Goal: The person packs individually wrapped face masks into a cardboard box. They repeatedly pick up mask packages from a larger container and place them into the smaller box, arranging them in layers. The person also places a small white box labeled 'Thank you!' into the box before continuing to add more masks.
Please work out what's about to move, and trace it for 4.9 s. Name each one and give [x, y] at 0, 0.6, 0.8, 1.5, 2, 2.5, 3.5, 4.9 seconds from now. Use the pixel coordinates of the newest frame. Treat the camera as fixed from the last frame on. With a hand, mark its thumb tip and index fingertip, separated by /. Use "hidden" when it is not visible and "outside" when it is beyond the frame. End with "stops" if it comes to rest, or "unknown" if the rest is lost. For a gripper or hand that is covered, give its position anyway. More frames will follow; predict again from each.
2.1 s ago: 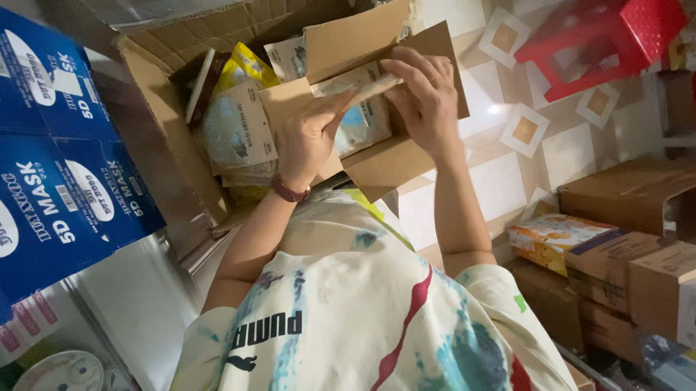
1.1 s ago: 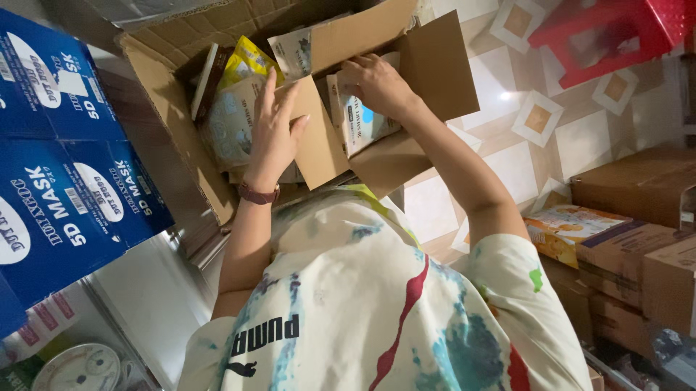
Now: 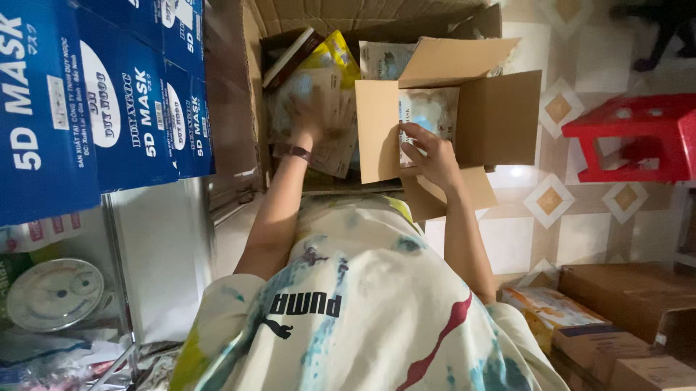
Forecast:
mask packet with blue heart: [303, 104] [307, 105] [303, 89] [320, 111] [410, 171] [451, 130] [431, 125] [429, 126]
mask packet with blue heart: [332, 141] [332, 141] [332, 141] [332, 141] [332, 141] [332, 141] [332, 141] [277, 87]
left hand: [339, 120]/[316, 81] [333, 120]/[312, 91] [312, 103]/[306, 93] [251, 79]/[267, 65] [351, 87]/[364, 96] [370, 113]/[375, 91] [368, 120]/[377, 94] [274, 91]/[268, 67]
right hand: [405, 146]/[404, 126] [411, 146]/[409, 128] [415, 145]/[416, 129] [434, 137]/[434, 111] [460, 154]/[455, 140] [486, 152]/[483, 140] [446, 152]/[449, 137] [420, 165]/[420, 141]

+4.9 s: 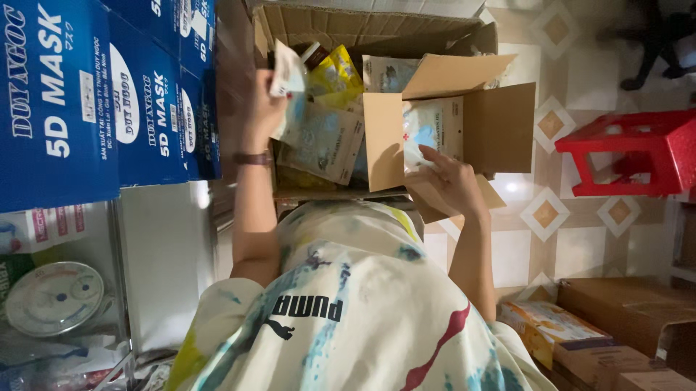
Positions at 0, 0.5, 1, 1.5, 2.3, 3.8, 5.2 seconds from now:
mask packet with blue heart: [287, 95] [393, 92] [442, 152] [471, 135] [439, 136] [434, 134] hidden
mask packet with blue heart: [323, 140] [323, 140] [323, 140] [323, 140] [323, 140] [321, 136] [373, 112]
left hand: [282, 100]/[277, 77] [334, 98]/[334, 62] [415, 139]/[433, 118] [392, 106]/[390, 70] [380, 114]/[385, 81] [344, 144]/[340, 110] [310, 96]/[336, 96]
right hand: [424, 171]/[424, 149] [496, 134]/[486, 115] [486, 152]/[505, 120] [505, 155]/[526, 131] [461, 164]/[464, 148] [421, 154]/[420, 141] [475, 143]/[464, 114]

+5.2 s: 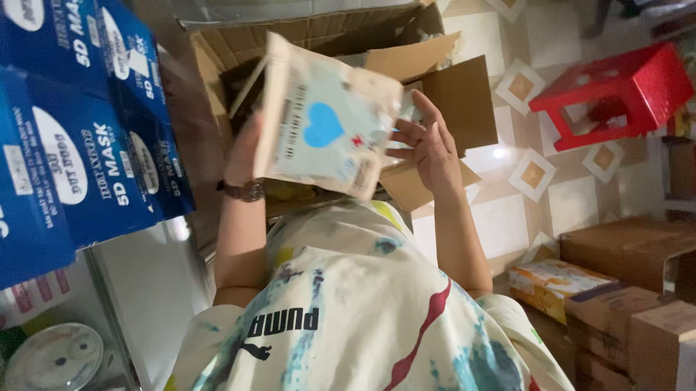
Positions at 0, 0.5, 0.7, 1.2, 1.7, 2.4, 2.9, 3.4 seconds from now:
mask packet with blue heart: [326, 118] [413, 109] [409, 111] [420, 122] [435, 108] [416, 122] [409, 120] [403, 120]
left hand: [262, 114]/[289, 107] [364, 122]/[382, 96] [374, 126]/[379, 108] [372, 120]/[375, 119] [370, 103]/[368, 94] [344, 128]/[344, 99] [343, 129]/[344, 99] [346, 125]/[344, 89]
right hand: [430, 129]/[416, 102] [439, 154]/[445, 128] [442, 156]/[445, 132] [432, 150]/[486, 107] [458, 139]/[466, 118] [436, 154]/[434, 135] [417, 146]/[416, 128] [399, 158]/[395, 141]

